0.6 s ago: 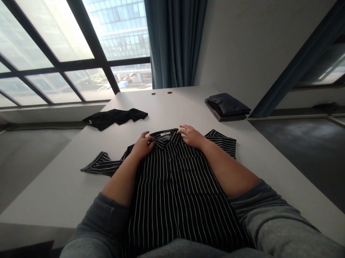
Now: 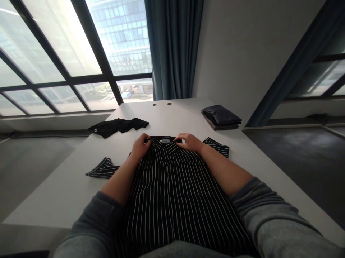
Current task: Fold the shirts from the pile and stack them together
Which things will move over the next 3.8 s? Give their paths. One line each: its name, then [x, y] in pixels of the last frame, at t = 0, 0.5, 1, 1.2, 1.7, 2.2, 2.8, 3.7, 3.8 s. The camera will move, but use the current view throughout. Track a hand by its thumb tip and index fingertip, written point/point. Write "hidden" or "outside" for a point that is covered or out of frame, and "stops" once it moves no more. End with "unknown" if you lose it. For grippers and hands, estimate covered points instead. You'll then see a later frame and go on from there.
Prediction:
black shirt with white pinstripes: [172, 188] [170, 187] [167, 184] [168, 178] [173, 168] [173, 174] [174, 174] [171, 170] [171, 170]
left hand: [150, 141]/[150, 138] [142, 117]/[141, 113] [140, 93]/[135, 91] [146, 99]/[141, 96] [160, 116]/[159, 115] [160, 125]/[161, 124] [171, 131]/[170, 127] [133, 140]/[131, 137] [127, 150]/[125, 147]
right hand: [177, 144]/[174, 143] [181, 116]/[178, 109] [183, 86]/[187, 84] [181, 93]/[185, 89] [175, 114]/[179, 113] [177, 124]/[180, 121] [173, 130]/[175, 125] [196, 128]/[195, 125] [205, 135]/[204, 134]

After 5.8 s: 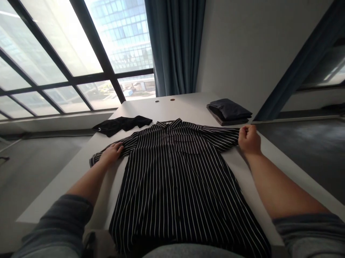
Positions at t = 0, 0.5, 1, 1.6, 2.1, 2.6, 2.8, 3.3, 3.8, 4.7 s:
black shirt with white pinstripes: [174, 171] [173, 172] [175, 167] [176, 161] [177, 160] [177, 166] [177, 168] [179, 173] [179, 171] [177, 170]
left hand: [124, 151]/[121, 146] [128, 145]/[124, 144] [159, 134]/[155, 130] [162, 129]/[160, 126] [150, 213]/[160, 197] [136, 220]/[139, 217] [135, 216]/[138, 216] [132, 228]/[133, 232] [126, 227]/[130, 222] [109, 196]/[109, 195]
right hand: [241, 130]/[241, 129] [234, 140]/[239, 138] [199, 130]/[201, 126] [204, 125]/[203, 122] [220, 206]/[207, 187] [235, 217]/[229, 217] [238, 215]/[230, 214] [253, 230]/[245, 230] [250, 231]/[243, 228] [247, 153]/[251, 145]

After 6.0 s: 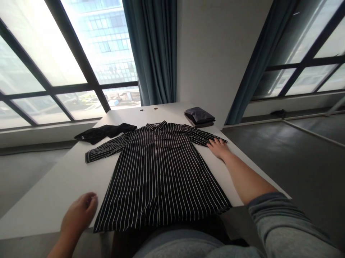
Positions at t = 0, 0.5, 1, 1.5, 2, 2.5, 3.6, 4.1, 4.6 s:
left hand: [95, 197]/[95, 198] [96, 161]/[91, 157] [99, 160]/[96, 158] [112, 162]/[111, 156] [105, 161]/[104, 156] [105, 161]/[104, 156] [93, 162]/[91, 163] [94, 160]/[83, 158] [95, 142]/[91, 141]
right hand: [207, 143]/[210, 139] [214, 144]/[213, 139] [216, 145]/[214, 139] [206, 146]/[206, 141] [213, 143]/[211, 141] [206, 144]/[205, 141] [218, 143]/[219, 141] [225, 143]/[231, 142] unknown

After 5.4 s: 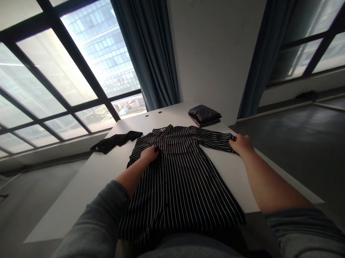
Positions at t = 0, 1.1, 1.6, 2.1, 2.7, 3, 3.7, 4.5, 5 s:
left hand: [160, 151]/[156, 150] [129, 161]/[129, 157] [116, 170]/[117, 167] stops

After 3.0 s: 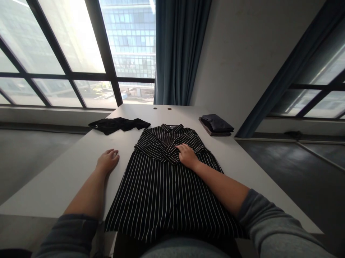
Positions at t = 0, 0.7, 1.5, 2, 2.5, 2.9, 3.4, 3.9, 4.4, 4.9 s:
left hand: [117, 155]/[117, 151] [117, 156]/[117, 152] [117, 156]/[117, 152] [116, 156]/[116, 153] [116, 156]/[116, 153] [116, 156]/[115, 153] [116, 155]/[115, 153] [126, 155]/[126, 151] [161, 142]/[155, 137] [162, 137]/[157, 132]
right hand: [180, 154]/[176, 147] [209, 150]/[207, 149] [212, 150]/[213, 151] [194, 134]/[193, 133] [198, 132]/[200, 131] [192, 137]/[197, 133] [185, 141]/[188, 135] [179, 160]/[174, 151] [190, 142]/[190, 137] [190, 137]/[190, 133]

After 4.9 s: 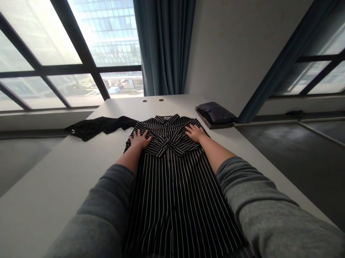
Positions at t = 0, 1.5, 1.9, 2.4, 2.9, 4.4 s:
black shirt with white pinstripes: [170, 171] [172, 173] [171, 177] [167, 171] [168, 173] [182, 173]
left hand: [153, 136]/[147, 131] [101, 224]/[99, 218] [102, 230]/[100, 235] [100, 236]/[104, 238] [106, 232]/[112, 231] [168, 244]/[175, 208]
right hand: [186, 132]/[186, 127] [225, 192]/[215, 182] [172, 153]/[171, 154] [128, 144]/[130, 138] [139, 132]/[139, 133] [156, 146]/[158, 136]

